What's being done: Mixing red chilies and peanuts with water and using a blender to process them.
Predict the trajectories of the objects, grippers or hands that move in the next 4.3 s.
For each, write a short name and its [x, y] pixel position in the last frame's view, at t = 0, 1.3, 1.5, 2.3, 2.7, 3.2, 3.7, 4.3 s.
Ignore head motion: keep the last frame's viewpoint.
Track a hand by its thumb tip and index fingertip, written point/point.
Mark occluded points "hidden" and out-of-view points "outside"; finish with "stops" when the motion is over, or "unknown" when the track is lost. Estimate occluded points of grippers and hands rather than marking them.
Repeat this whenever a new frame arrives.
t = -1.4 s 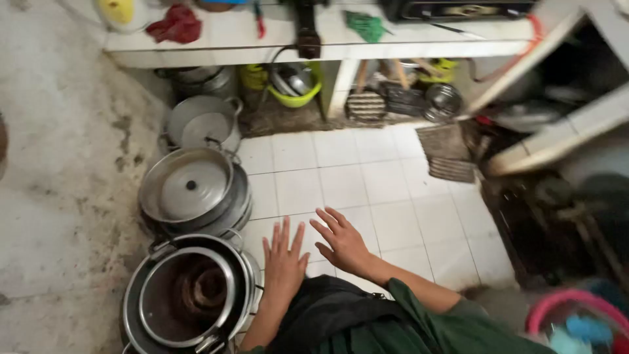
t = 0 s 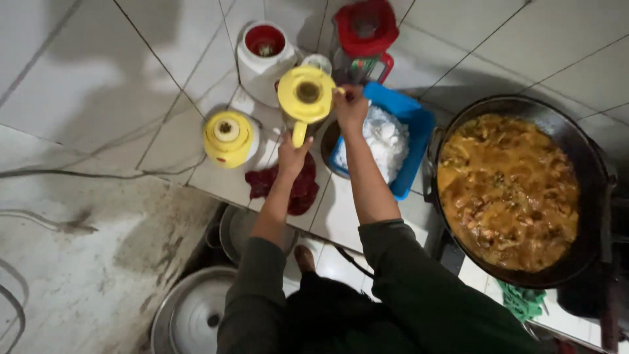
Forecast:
clear blender jar with yellow handle: [303, 113] outside outside outside outside outside outside hidden
yellow blender lid: [307, 93] [294, 201] [294, 201] hidden hidden hidden hidden hidden
left hand: [311, 138]/[295, 136] outside outside outside outside outside outside unknown
right hand: [336, 87]/[340, 85] outside outside outside outside outside outside unknown

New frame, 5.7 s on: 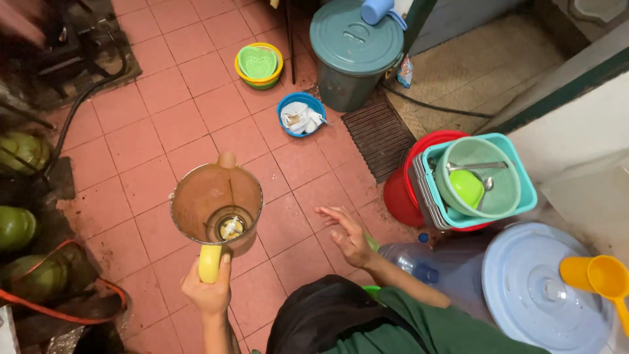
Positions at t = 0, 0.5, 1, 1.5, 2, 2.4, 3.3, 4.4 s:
clear blender jar with yellow handle: [217, 206] [202, 93] [114, 7] outside outside outside outside outside
left hand: [226, 254]/[217, 259] [199, 124]/[196, 125] [116, 31]/[112, 33] outside outside outside outside outside
right hand: [331, 237]/[321, 211] [283, 122]/[280, 116] [165, 7]/[161, 3] outside outside outside outside outside

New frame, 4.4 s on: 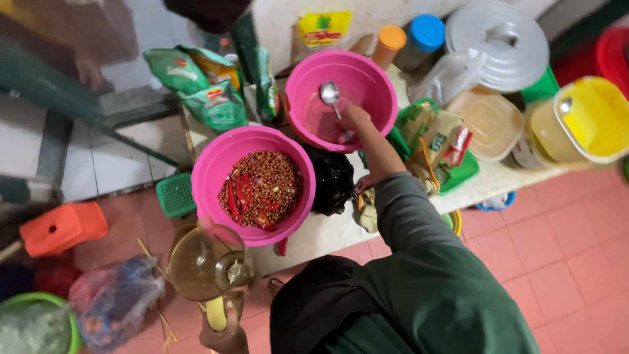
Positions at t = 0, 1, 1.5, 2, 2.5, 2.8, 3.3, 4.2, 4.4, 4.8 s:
clear blender jar with yellow handle: [210, 264] [221, 252] stops
metal spoon: [332, 100] [288, 150] [281, 192] [280, 181] [226, 237] [272, 152] [274, 194] [282, 167] [279, 187] [279, 191]
right hand: [339, 125]/[344, 120] [303, 161]/[300, 153] [286, 192]/[287, 191] [294, 186]/[286, 182] [268, 242]/[249, 230] [289, 163]/[287, 156] [280, 197]/[279, 195] [300, 177]/[302, 173] [295, 202]/[295, 196] [290, 194]/[284, 192]

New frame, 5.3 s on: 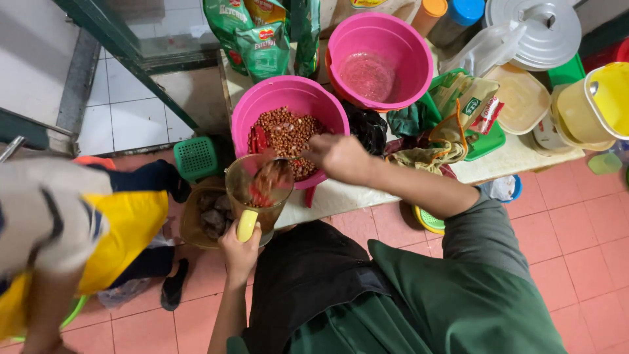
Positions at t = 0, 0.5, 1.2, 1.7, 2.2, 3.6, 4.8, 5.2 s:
metal spoon: [279, 161] [289, 112] [306, 139] [270, 151] [304, 148] [302, 128] [316, 126] [300, 160]
left hand: [257, 224]/[251, 223] [248, 226]/[235, 225] stops
right hand: [323, 159]/[304, 155] [314, 119]/[314, 112] [321, 141]/[314, 136] [320, 148]/[306, 141] [316, 157]/[318, 156] [310, 141]/[313, 134] [333, 136]/[336, 133] [313, 160]/[309, 155]

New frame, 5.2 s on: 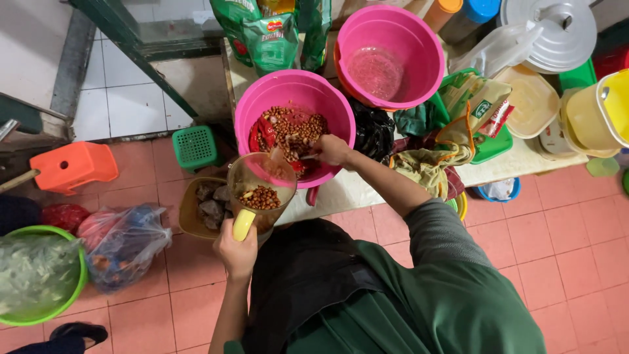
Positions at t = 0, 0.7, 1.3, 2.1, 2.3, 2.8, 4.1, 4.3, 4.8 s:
clear blender jar with yellow handle: [261, 187] [255, 187] [228, 194] [253, 188] [252, 187] [243, 196] [219, 191] [219, 186] [227, 199]
metal spoon: [303, 157] [278, 144] [292, 145] [283, 139] [271, 135] [320, 111] [326, 109] [328, 117] [304, 158]
left hand: [249, 222]/[240, 221] [245, 220]/[237, 221] [226, 233]/[218, 234] [244, 223]/[236, 226] [243, 222]/[236, 225] [235, 236]/[228, 237] [203, 231]/[190, 238] [209, 226]/[195, 232] [218, 240]/[209, 242]
right hand: [315, 158]/[312, 152] [323, 146]/[309, 136] [298, 145]/[297, 143] [331, 148]/[318, 140] [315, 148]/[302, 136] [340, 126]/[340, 117] [348, 122]/[349, 119] [344, 127]/[346, 124] [314, 160]/[310, 157]

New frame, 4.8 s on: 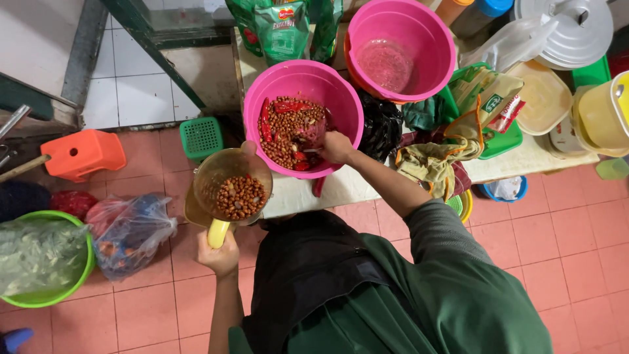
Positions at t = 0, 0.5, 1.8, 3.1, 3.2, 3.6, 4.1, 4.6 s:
clear blender jar with yellow handle: [233, 188] [231, 182] [246, 178] [240, 184] [238, 184] [237, 180] [248, 173] [237, 179]
metal spoon: [311, 150] [321, 136] [311, 127] [306, 117] [304, 122] [314, 120] [266, 136] [318, 122]
left hand: [224, 228]/[215, 229] [218, 211]/[213, 211] [236, 209]/[229, 211] [233, 220]/[226, 222] [230, 221]/[223, 222] [230, 218]/[223, 218] [236, 210]/[229, 212] [229, 214]/[222, 218]
right hand: [320, 153]/[317, 150] [334, 141]/[328, 136] [323, 131]/[318, 129] [319, 120]/[317, 120] [316, 122]/[312, 121] [329, 122]/[323, 117] [315, 145]/[298, 134] [338, 136]/[338, 136]

